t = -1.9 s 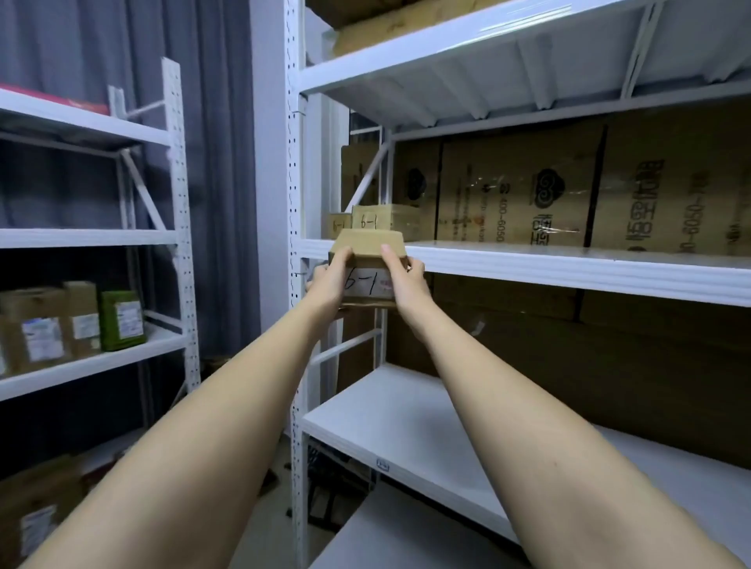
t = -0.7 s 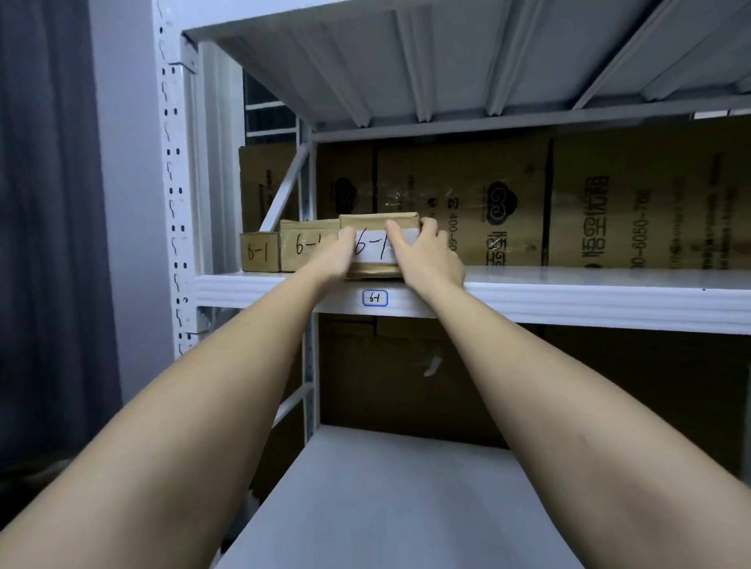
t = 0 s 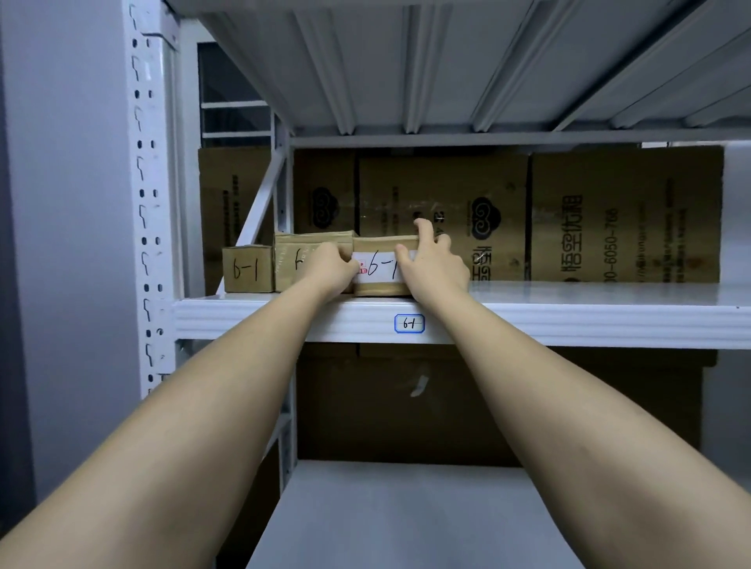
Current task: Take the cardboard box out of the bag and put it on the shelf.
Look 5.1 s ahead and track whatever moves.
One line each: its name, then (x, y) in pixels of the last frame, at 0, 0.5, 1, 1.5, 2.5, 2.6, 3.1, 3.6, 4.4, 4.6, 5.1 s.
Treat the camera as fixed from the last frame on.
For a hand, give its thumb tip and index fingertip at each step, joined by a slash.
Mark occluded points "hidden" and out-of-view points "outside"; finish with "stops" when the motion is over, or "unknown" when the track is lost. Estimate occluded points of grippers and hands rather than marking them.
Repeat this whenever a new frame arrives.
small cardboard box with white label: (385, 266) (382, 265) (384, 265) (386, 265) (429, 276) (429, 276) hidden hidden hidden hidden hidden
left hand: (356, 266)/(356, 270) (343, 272)/(346, 273) (345, 279)/(350, 273) (341, 269)/(352, 268) (650, 445)/(626, 421) (731, 516)/(700, 481) outside outside outside outside outside
right hand: (405, 244)/(419, 223) (406, 248)/(415, 234) (415, 264)/(423, 234) (410, 264)/(428, 226) (697, 429)/(686, 418) outside outside outside unknown

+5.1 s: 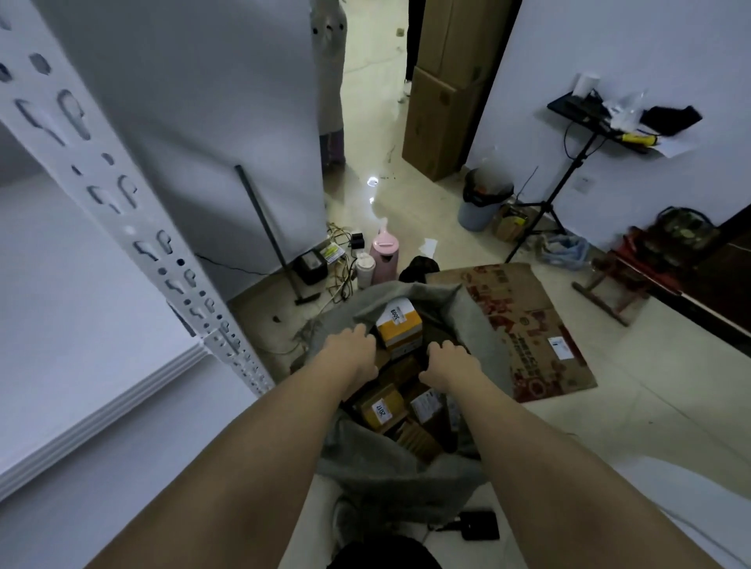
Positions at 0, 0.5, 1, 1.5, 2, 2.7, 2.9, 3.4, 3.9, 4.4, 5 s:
white box with yellow tape: (400, 326) (400, 326) (396, 315) (392, 319) (406, 329) (399, 320) (383, 309) (353, 300) (348, 345) (338, 396) outside
left hand: (377, 363)/(368, 339) (382, 340)/(382, 316) (371, 348)/(379, 328) (360, 347)/(362, 324) (362, 346)/(359, 322) (381, 327)/(356, 328) (375, 327)/(363, 328) (350, 304)/(343, 312) (320, 351)/(298, 343) (303, 423)/(284, 410) outside
right hand: (419, 368)/(431, 350) (408, 334)/(418, 317) (376, 322)/(391, 297) (379, 335)/(397, 299) (405, 357)/(416, 317) (422, 286)/(448, 312) (429, 277)/(410, 320) (408, 319)/(375, 349) (393, 334)/(361, 347) (395, 376)/(356, 395) (195, 536)/(166, 537)

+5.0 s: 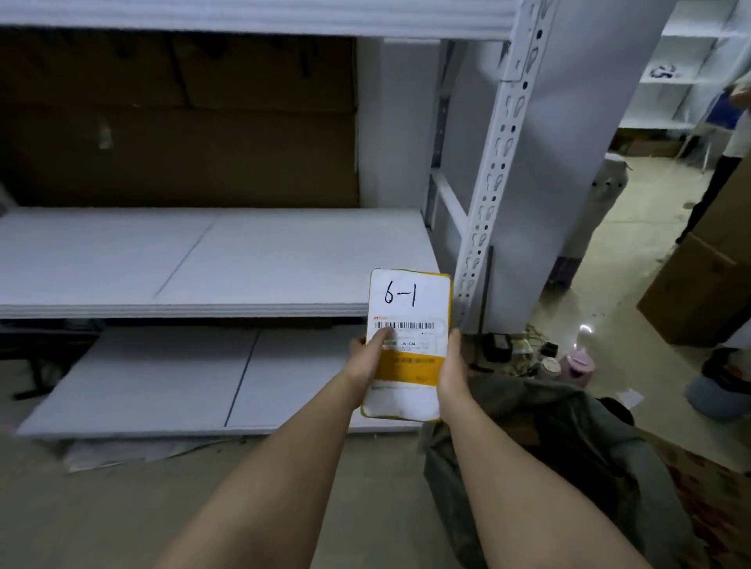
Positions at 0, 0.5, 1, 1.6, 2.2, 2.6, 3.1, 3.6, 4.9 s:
white box with yellow tape: (406, 345) (128, 302) outside outside outside outside outside outside outside
left hand: (389, 326)/(370, 338) (123, 281)/(123, 297) outside outside outside outside outside outside outside
right hand: (457, 324)/(425, 338) (197, 262)/(188, 290) outside outside outside outside outside outside outside

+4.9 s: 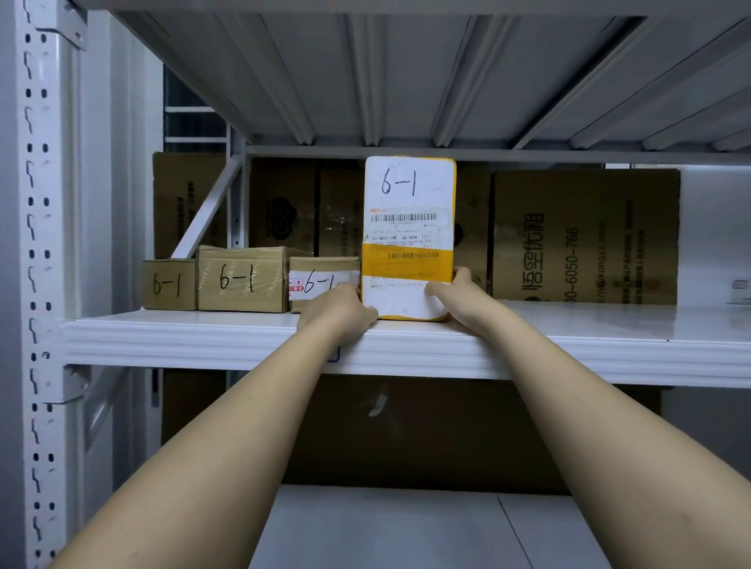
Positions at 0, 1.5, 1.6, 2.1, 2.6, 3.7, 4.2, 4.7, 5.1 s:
white box with yellow tape: (408, 238) (625, 316) hidden hidden hidden hidden hidden hidden hidden
left hand: (371, 306)/(357, 298) outside outside outside outside outside outside outside outside
right hand: (428, 281)/(452, 269) outside outside outside outside outside outside outside outside

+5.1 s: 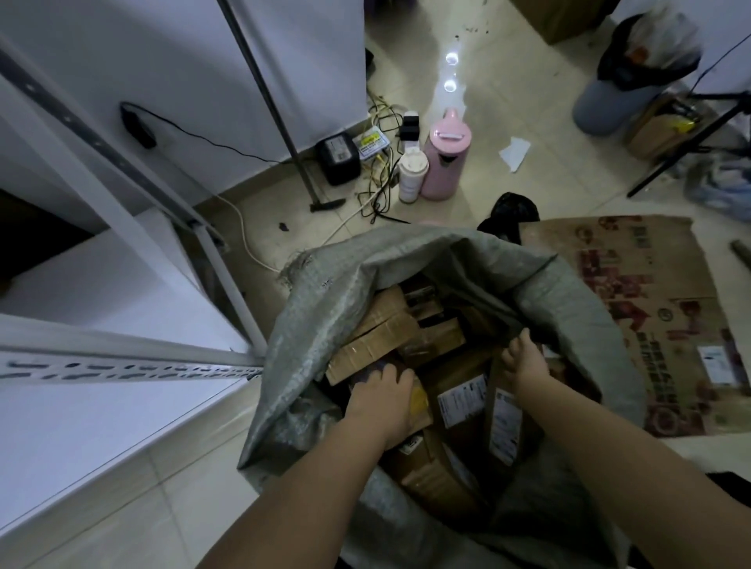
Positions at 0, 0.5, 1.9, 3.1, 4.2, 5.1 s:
brown cardboard box with red print: (514, 411) (487, 388) (335, 414) (378, 403) hidden hidden
left hand: (412, 414)/(409, 365) (400, 412)/(398, 362) (313, 336)/(340, 367) (403, 391)/(302, 356) (227, 502)/(278, 542) unknown
right hand: (524, 388)/(503, 355) (497, 361)/(485, 299) (458, 354)/(466, 339) (472, 378)/(492, 387) (324, 425)/(326, 508) unknown

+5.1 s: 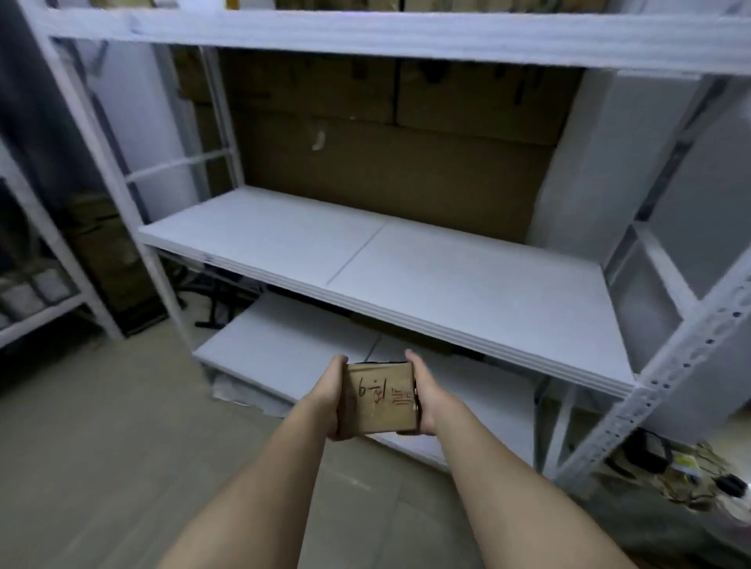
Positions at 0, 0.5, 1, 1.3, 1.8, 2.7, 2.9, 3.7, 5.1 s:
brown cardboard box with red print: (380, 398) (232, 261) (150, 40) outside outside outside outside outside outside
left hand: (354, 357)/(373, 390) (183, 212)/(220, 243) outside/(119, 4) outside outside outside outside outside outside
right hand: (402, 349)/(388, 383) (244, 215)/(233, 245) outside/(171, 7) outside outside outside outside outside outside

